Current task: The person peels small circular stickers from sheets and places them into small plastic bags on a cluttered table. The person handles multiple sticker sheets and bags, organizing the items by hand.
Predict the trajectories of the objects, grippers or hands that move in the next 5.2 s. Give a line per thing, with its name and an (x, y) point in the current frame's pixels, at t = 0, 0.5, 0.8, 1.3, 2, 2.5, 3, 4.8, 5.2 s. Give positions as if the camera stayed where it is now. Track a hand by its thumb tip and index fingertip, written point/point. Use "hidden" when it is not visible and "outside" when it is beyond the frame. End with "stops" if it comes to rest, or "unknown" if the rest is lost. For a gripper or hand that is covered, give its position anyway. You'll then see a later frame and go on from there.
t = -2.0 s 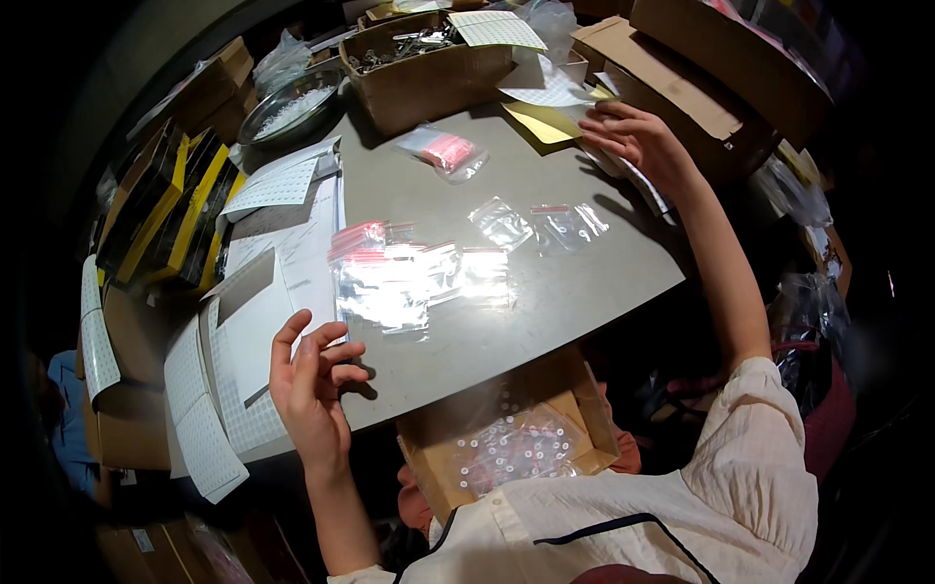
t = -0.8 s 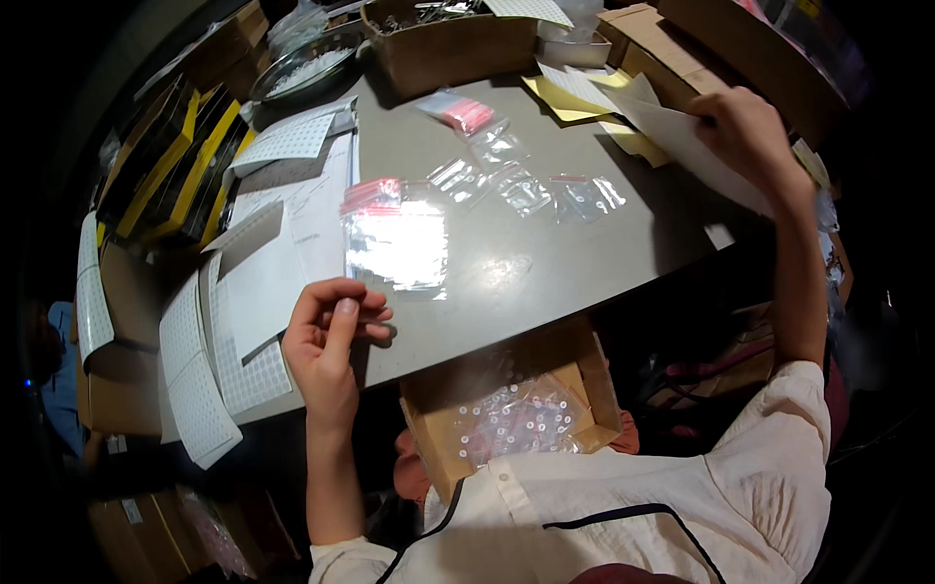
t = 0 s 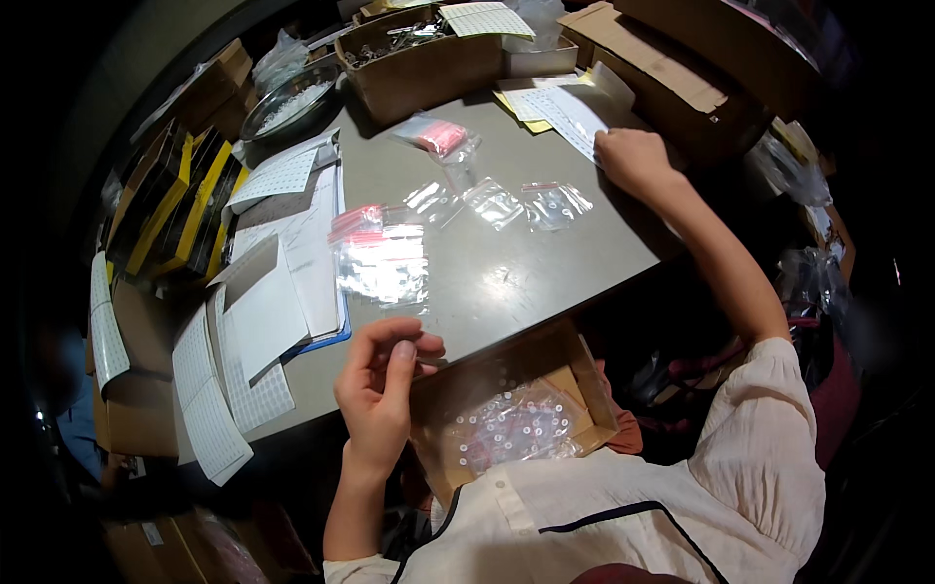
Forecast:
white sticker sheet with printed numbers: (576, 120) (587, 143) stops
half-used sheet of round number 6 stickers: hidden (647, 154) (657, 184) (650, 184) (640, 248) (587, 334) (474, 429) (425, 389) (422, 389)
left hand: (408, 345)/(415, 326) (421, 342)/(393, 298) (404, 357)/(380, 319) (534, 350)/(517, 298) (593, 348)/(561, 284) (566, 395)/(556, 311) (415, 521)/(340, 407) (395, 351)/(394, 340) (389, 347)/(391, 337)
right hand: (608, 154)/(612, 152) (634, 184)/(674, 146) (678, 213)/(712, 189) (703, 215)/(713, 213) (670, 331)/(703, 289) (687, 363)/(741, 305) (535, 428)/(503, 387) (480, 230)/(478, 209) (415, 246)/(407, 243)

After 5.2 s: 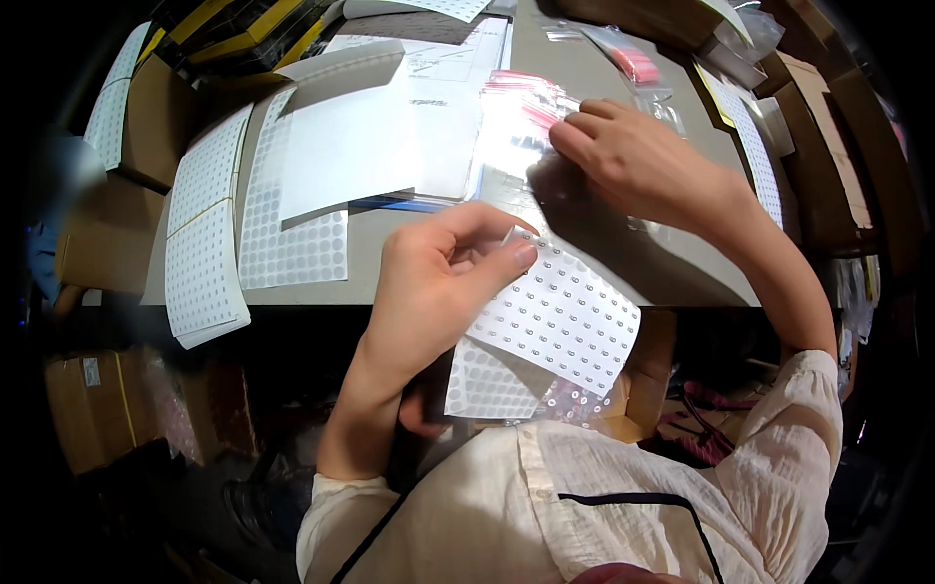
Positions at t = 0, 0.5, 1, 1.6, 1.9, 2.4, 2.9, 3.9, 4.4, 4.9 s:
half-used sheet of round number 6 stickers: (544, 321) (556, 317) (580, 314) (581, 312) (589, 309) (582, 317) (576, 325) (579, 312) (582, 309) (441, 294)
left hand: (529, 255)/(527, 242) (534, 247)/(532, 242) (552, 242)/(553, 242) (545, 236)/(549, 232) (546, 234)/(542, 237) (544, 237)/(543, 240) (551, 243)/(547, 244) (531, 232)/(531, 232) (545, 267)/(526, 216) (328, 273)/(331, 236)
right hand: (585, 154)/(579, 146) (652, 160)/(658, 135) (603, 251)/(612, 233) (608, 133)/(623, 118) (596, 212)/(600, 183) (610, 210)/(604, 194) (634, 168)/(643, 149) (621, 194)/(630, 155) (624, 284)/(615, 216) (591, 212)/(566, 175)

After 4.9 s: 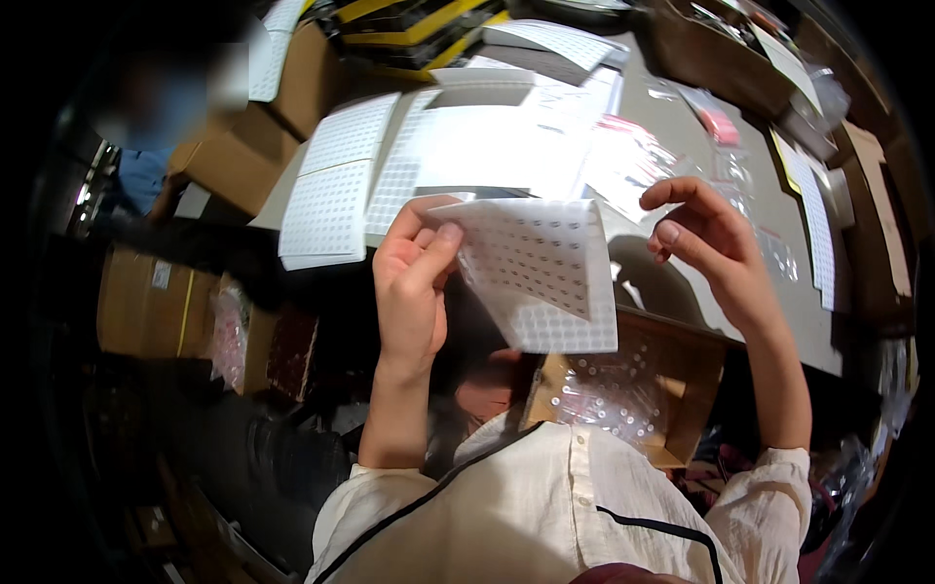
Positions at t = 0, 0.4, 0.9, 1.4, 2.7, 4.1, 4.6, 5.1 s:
half-used sheet of round number 6 stickers: (538, 272) (363, 334) (347, 343) (428, 394) (542, 401) (565, 373) (554, 354) (547, 349)
folded sheet of round number 8 stickers: (476, 139) (497, 128) (462, 191) (574, 280) (627, 369) (612, 334) (619, 321) (620, 322)
left hand: (453, 230)/(462, 205) (364, 250)/(388, 235) (347, 214)/(411, 219) (529, 278)/(557, 290) (625, 306)/(623, 305) (635, 283)/(621, 285) (630, 259)/(620, 261) (632, 258)/(618, 264)
right hand: (663, 230)/(649, 201) (557, 96)/(547, 66) (518, 134)/(477, 109) (607, 297)/(569, 218) (704, 330)/(705, 303) (691, 322)/(698, 291) (737, 268)/(739, 258) (744, 267)/(763, 266)

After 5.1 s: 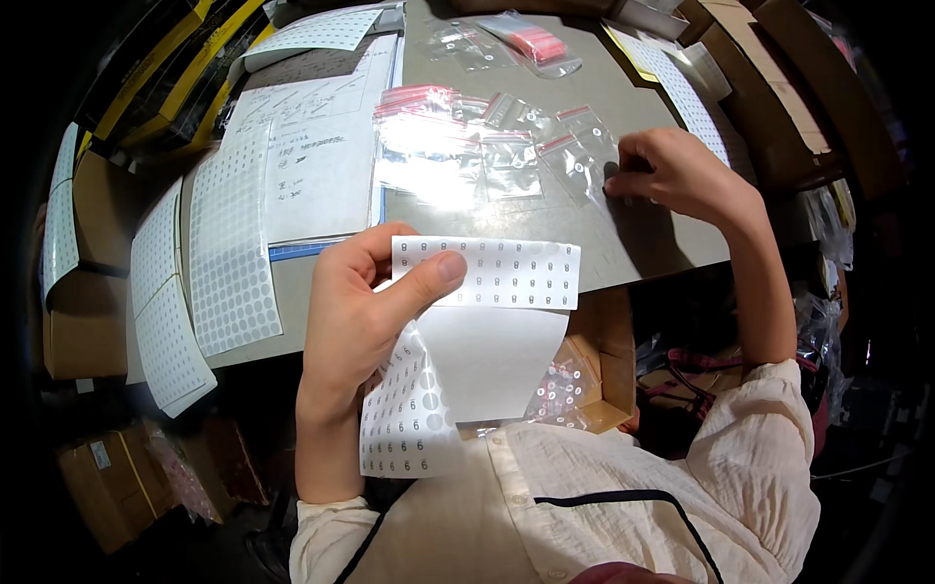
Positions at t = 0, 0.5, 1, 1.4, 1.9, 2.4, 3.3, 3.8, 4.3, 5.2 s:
folded sheet of round number 8 stickers: (491, 318) (484, 303) (486, 308) (483, 314) (487, 302) (487, 304) (488, 309) (477, 320) (488, 307) (492, 295)
left hand: (461, 262)/(451, 272) (461, 263)/(458, 261) (458, 259)/(455, 263) (457, 259)/(447, 269) (453, 254)/(443, 266) (452, 254)/(443, 264) (452, 258)/(448, 266) (446, 251)/(450, 261) (446, 253)/(451, 264) (437, 257)/(456, 246)
right hand: (616, 189)/(640, 179) (594, 133)/(588, 114) (531, 233)/(521, 209) (529, 272)/(520, 252) (662, 152)/(662, 158) (670, 158)/(683, 154) (589, 192)/(599, 165) (519, 280)/(490, 246) (583, 178)/(590, 164) (530, 120)/(518, 101)

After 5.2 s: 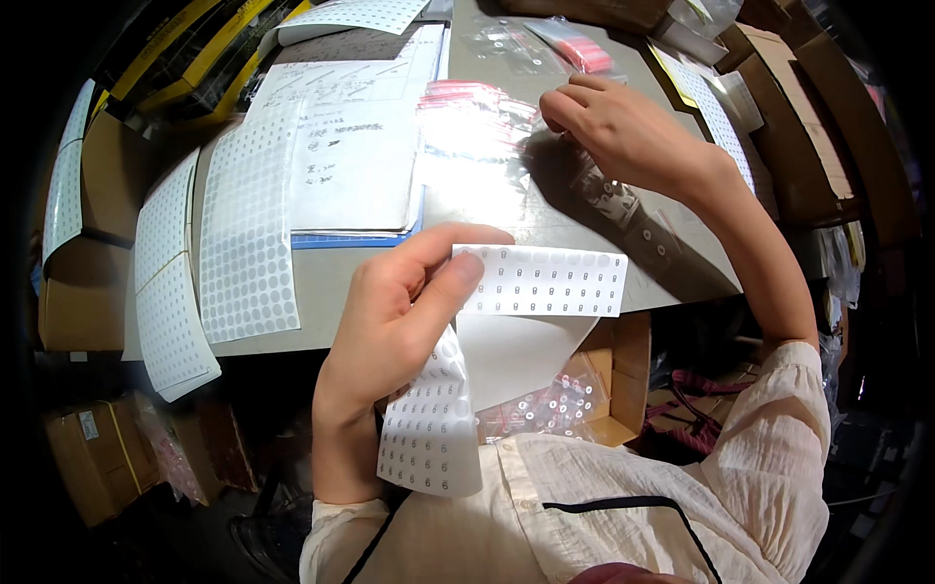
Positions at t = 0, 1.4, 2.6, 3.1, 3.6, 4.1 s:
left hand: (477, 265)/(494, 255) (470, 242)/(477, 267) (471, 250)/(481, 258) (473, 242)/(477, 249) (459, 241)/(476, 241) (469, 241)/(482, 248)
right hand: (574, 132)/(565, 111) (598, 97)/(600, 92) (533, 48)/(540, 33) (521, 138)/(524, 117) (515, 239)/(497, 215) (506, 30)/(515, 31)

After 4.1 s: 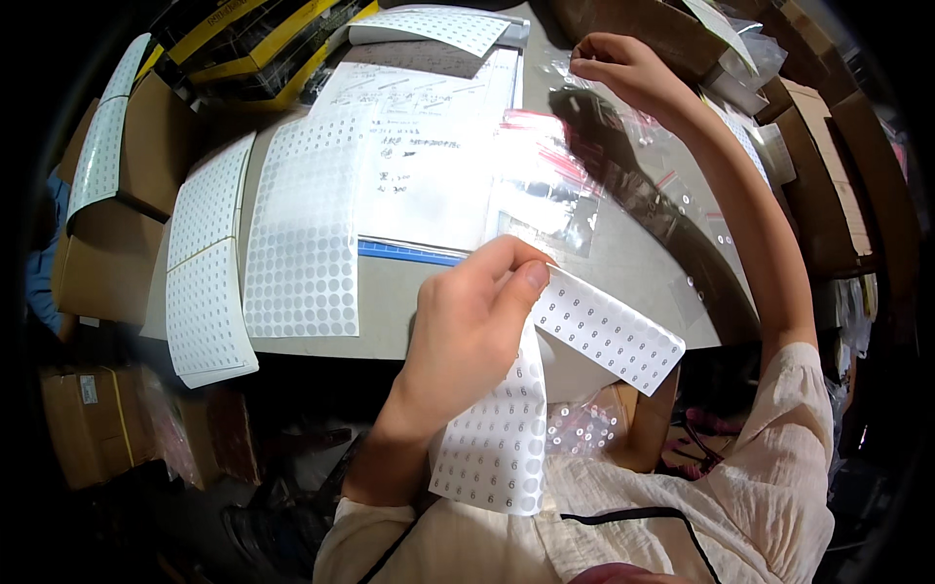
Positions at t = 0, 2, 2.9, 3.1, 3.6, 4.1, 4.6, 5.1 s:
half-used sheet of round number 6 stickers: (494, 432) (500, 424) (490, 425) (488, 431) (439, 445) (429, 443) (424, 439) (422, 439)
folded sheet of round number 8 stickers: (596, 339) (584, 337) (587, 332) (587, 334) (562, 342) (521, 346) (503, 306) (491, 340)
small clear zip bag with red strip: (572, 86) (572, 86) (572, 86) (572, 86) (572, 86) (572, 86) (605, 108) (646, 143)
left hand: (537, 273)/(545, 281) (517, 258)/(520, 268) (525, 263)/(523, 270) (524, 266)/(524, 271) (451, 245)/(465, 257) (366, 257)/(407, 261) (374, 251)/(401, 251) (358, 247)/(394, 249)
right hand: (574, 68)/(580, 69) (667, 324)/(675, 288) (667, 217)/(671, 210) (661, 218)/(666, 202) (739, 275)/(750, 246) (666, 215)/(668, 160) (622, 157)/(601, 123) (697, 237)/(699, 177)

